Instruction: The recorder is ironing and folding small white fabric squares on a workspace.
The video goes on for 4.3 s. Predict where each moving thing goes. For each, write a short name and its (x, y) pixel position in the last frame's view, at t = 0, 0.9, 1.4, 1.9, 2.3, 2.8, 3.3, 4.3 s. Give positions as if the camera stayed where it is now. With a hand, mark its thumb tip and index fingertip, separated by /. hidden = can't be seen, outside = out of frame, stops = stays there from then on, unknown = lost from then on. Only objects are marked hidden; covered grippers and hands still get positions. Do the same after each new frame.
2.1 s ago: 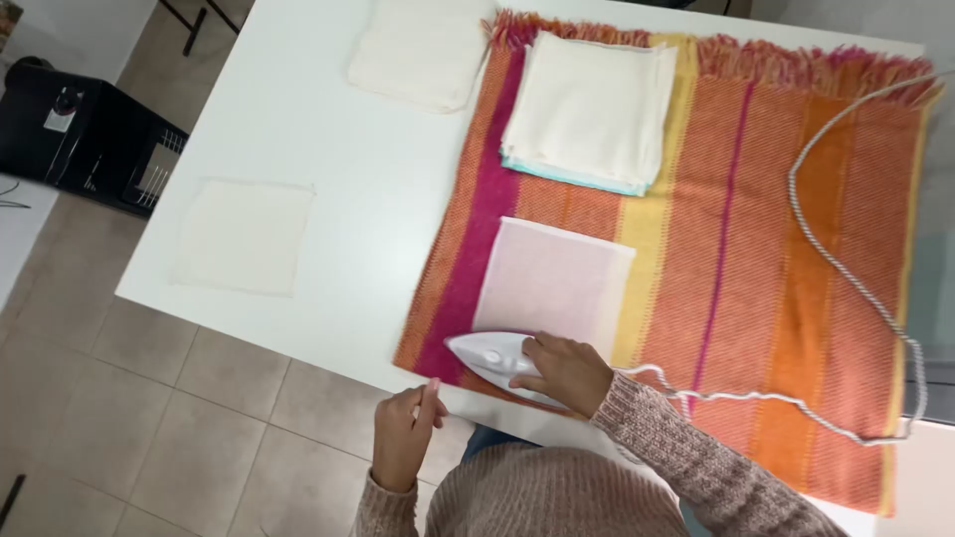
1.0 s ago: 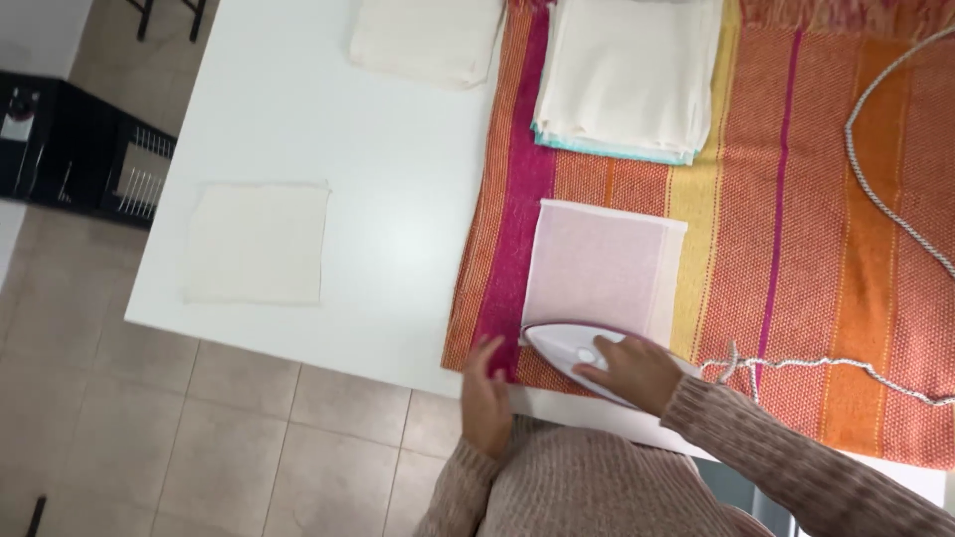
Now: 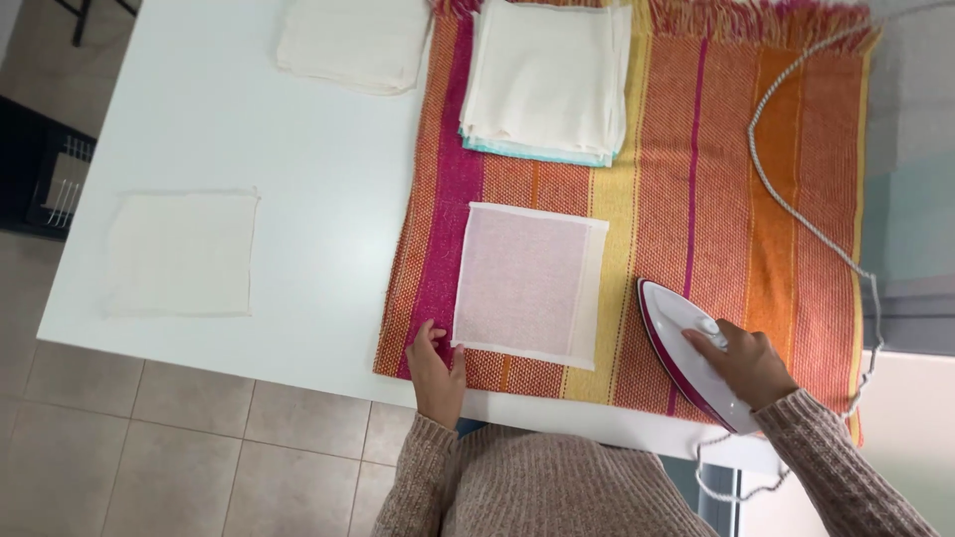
white and magenta steam iron: (697, 355) (661, 238) stops
white fabric square: (530, 285) (532, 289) (529, 190) (556, 113) (552, 90) (553, 84) (556, 95) (556, 95)
white fabric square: (355, 42) (355, 42) (355, 42) (355, 42) (355, 42) (355, 42) (353, 19) (371, 70)
left hand: (462, 348)/(434, 322) (475, 348)/(470, 349) (448, 175)/(445, 176) (495, 41)/(495, 39) (490, 41)/(481, 7) (525, 51)/(519, 9) (367, 46)/(366, 39) (437, 96)/(445, 82)
right hand: (690, 338)/(712, 342) (486, 219)/(490, 206) (612, 125)/(622, 109) (632, 30)/(641, 45) (620, 31)/(642, 5) (574, 48)/(605, 18) (552, 128)/(564, 107) (499, 204)/(526, 131)

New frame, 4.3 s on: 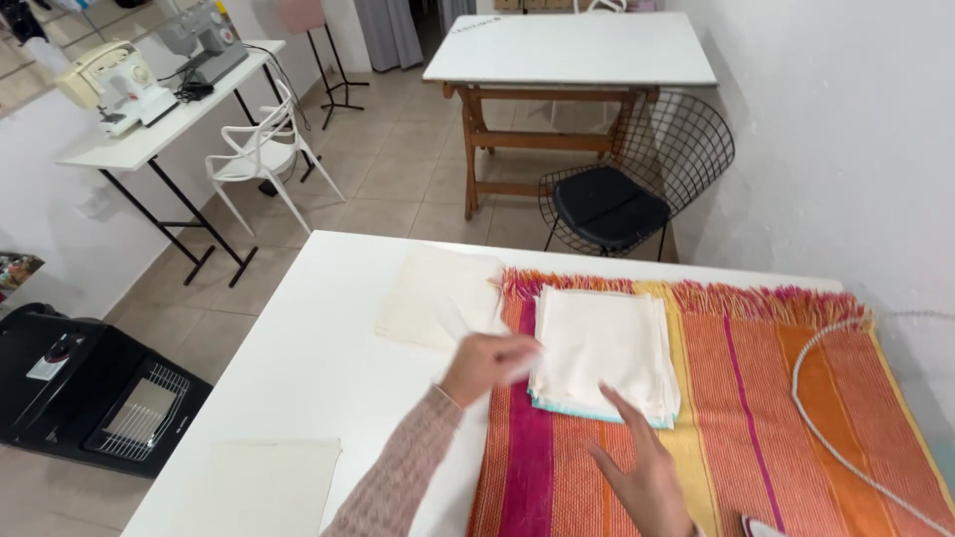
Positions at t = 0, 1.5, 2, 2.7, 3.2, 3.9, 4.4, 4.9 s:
white and magenta steam iron: (761, 528) (761, 528) outside (582, 502) outside (571, 479) outside outside
white fabric square: (480, 331) outside outside stops
left hand: (532, 356)/(538, 346) outside outside outside outside outside outside outside/(462, 531)
right hand: (585, 452)/(607, 392) outside outside (586, 526)/(610, 505) outside (568, 497)/(590, 484) outside outside

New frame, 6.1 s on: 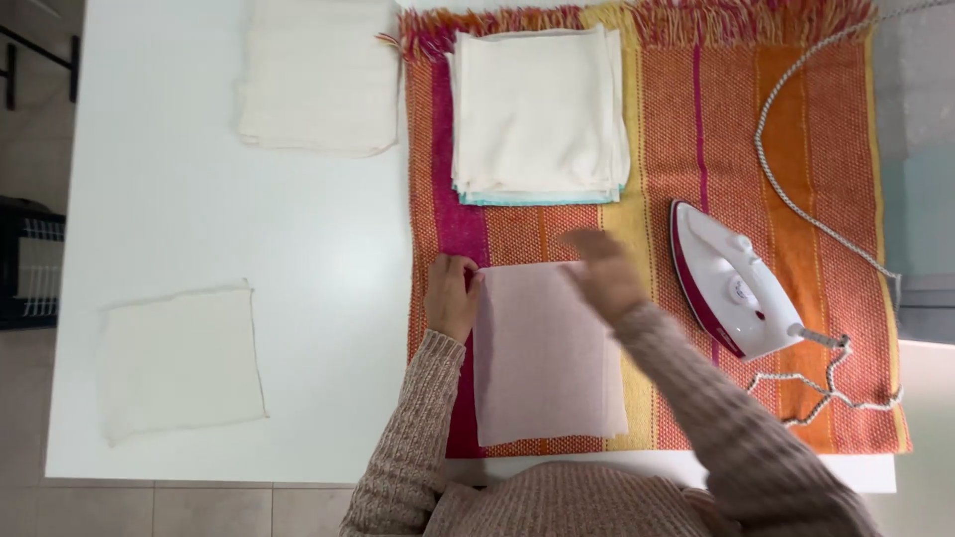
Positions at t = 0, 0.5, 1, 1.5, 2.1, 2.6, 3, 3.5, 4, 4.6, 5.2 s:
white and magenta steam iron: (731, 283) (731, 283) (731, 283) (731, 283) (731, 283) (731, 283) (731, 283) (718, 287) (683, 285) (632, 273) (590, 268)
left hand: (481, 279)/(473, 271) (476, 280)/(479, 273) (475, 283)/(478, 280) (468, 283)/(479, 281) (469, 286)/(480, 279) (548, 300)/(554, 272) (619, 331)/(611, 281) (616, 328)/(610, 279) (602, 316)/(598, 271) (486, 279)/(491, 272) (478, 279)/(486, 276)
right hand: (559, 262)/(561, 235) (563, 274)/(566, 260) (605, 273)/(608, 266) (618, 275)/(613, 271) (617, 278)/(613, 273) (620, 292)/(605, 277) (658, 281)/(652, 261) (707, 279)/(728, 259) (686, 295)/(700, 263) (636, 286)/(648, 257) (584, 281)/(603, 255)

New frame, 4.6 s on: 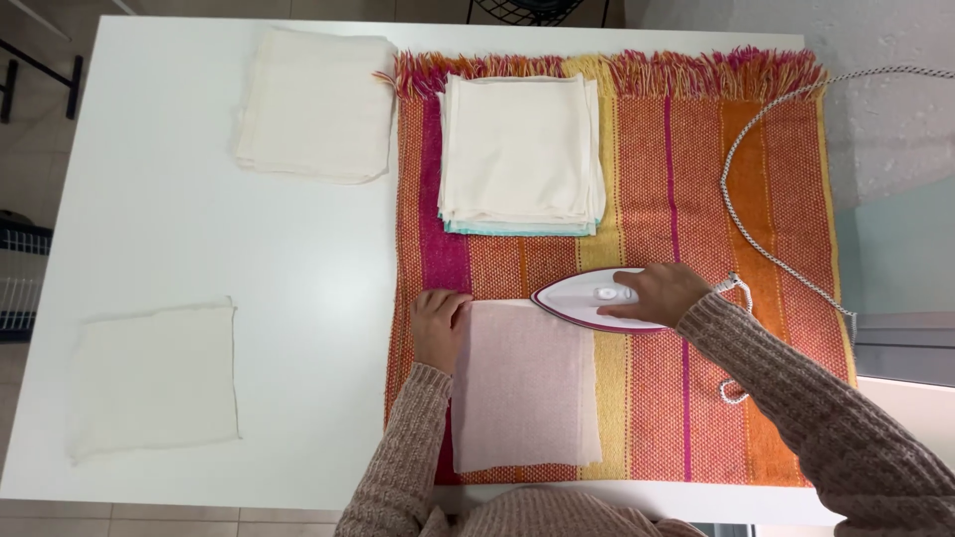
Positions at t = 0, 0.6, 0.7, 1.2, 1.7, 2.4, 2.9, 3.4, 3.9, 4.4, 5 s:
white and magenta steam iron: (604, 301) (565, 296) (559, 294) (515, 295) (503, 296) (524, 300) (592, 301) (581, 305) (480, 298) stops
left hand: (468, 305)/(472, 298) (459, 304)/(467, 301) (457, 305)/(465, 300) (422, 308)/(428, 295) (409, 319)/(414, 282) (416, 324)/(423, 286) (473, 329)/(465, 294) (465, 329)/(454, 295) (398, 317)/(367, 271) (375, 313)/(338, 280) (374, 312)/(338, 280)
right hand: (608, 313)/(620, 287) (559, 307)/(578, 284) (553, 304)/(573, 283) (504, 306)/(525, 280) (491, 304)/(511, 279) (510, 301)/(529, 280) (582, 302)/(603, 275) (571, 305)/(589, 278) (458, 300)/(487, 276) (456, 299)/(481, 272) (454, 300)/(480, 273)

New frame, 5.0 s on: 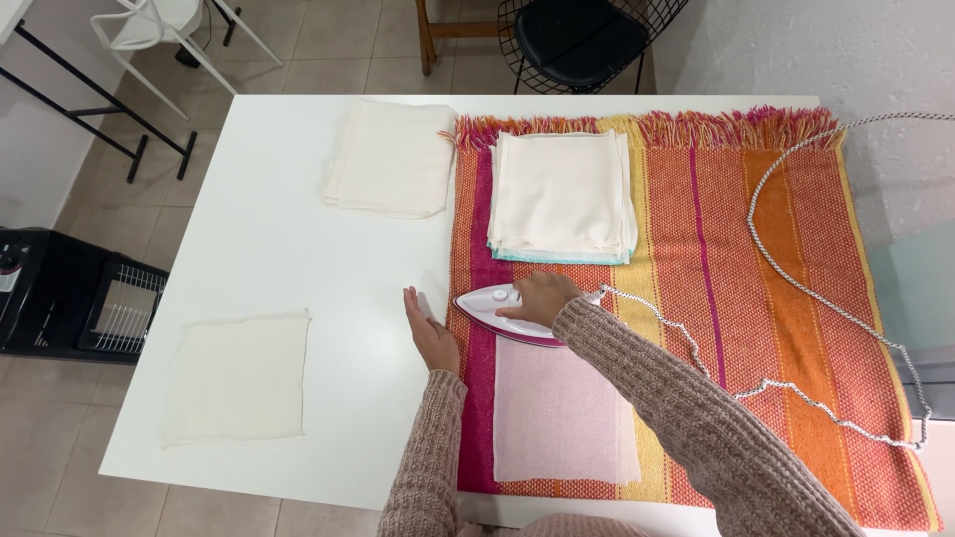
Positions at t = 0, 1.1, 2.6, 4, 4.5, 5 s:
white and magenta steam iron: (516, 313) (515, 311) (718, 341) (728, 357) stops
white fabric square: (563, 404) (563, 404) (563, 404) (616, 352) (572, 348) (571, 353)
left hand: (428, 321)/(402, 289) (428, 321)/(403, 288) (591, 344)/(578, 320) (545, 394)/(543, 388) (521, 422)/(516, 409) (520, 424)/(512, 411)
right hand: (499, 314)/(523, 295) (499, 313)/(523, 294) (705, 318)/(744, 303) (596, 265)/(596, 265) (660, 416)/(661, 413) (646, 427)/(646, 430)

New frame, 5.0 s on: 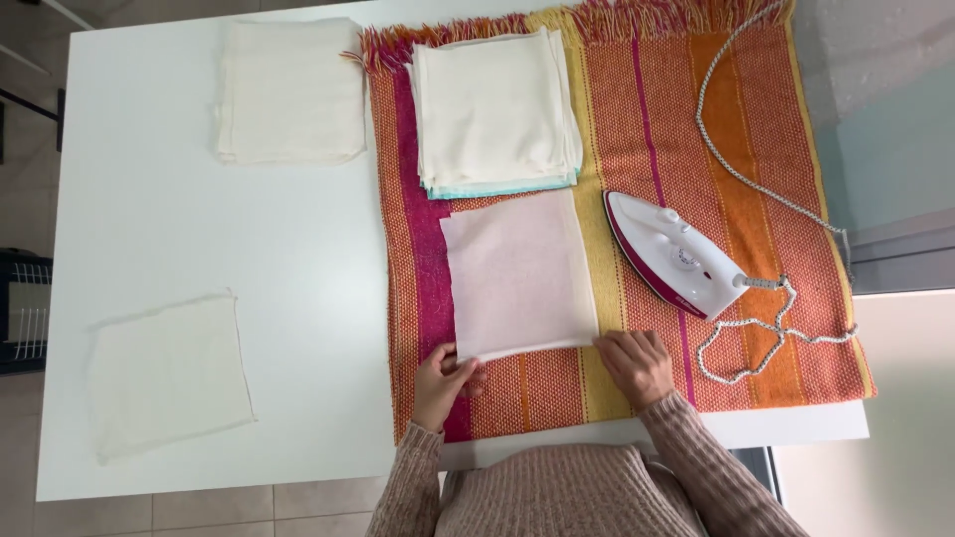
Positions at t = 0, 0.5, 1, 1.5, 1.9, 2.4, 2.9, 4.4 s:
white and magenta steam iron: (671, 257) (671, 257) (671, 257) (671, 257) (671, 257) (671, 257) (671, 257) (653, 246)
white fabric square: (519, 276) (525, 330) (526, 340) (530, 338) stops
left hand: (475, 359)/(466, 346) (486, 417)/(475, 400) (461, 291)/(450, 284) (463, 277)/(462, 265) (464, 273)/(461, 263) (452, 273)/(459, 266) (449, 267)/(453, 251) (571, 304)/(571, 263)
right hand: (599, 339)/(600, 341) (607, 404)/(607, 397) (573, 259)/(572, 240) (572, 246)/(575, 242) (574, 257)/(577, 246) (583, 255)/(580, 256) (584, 255)/(581, 258) (650, 237)/(675, 202)

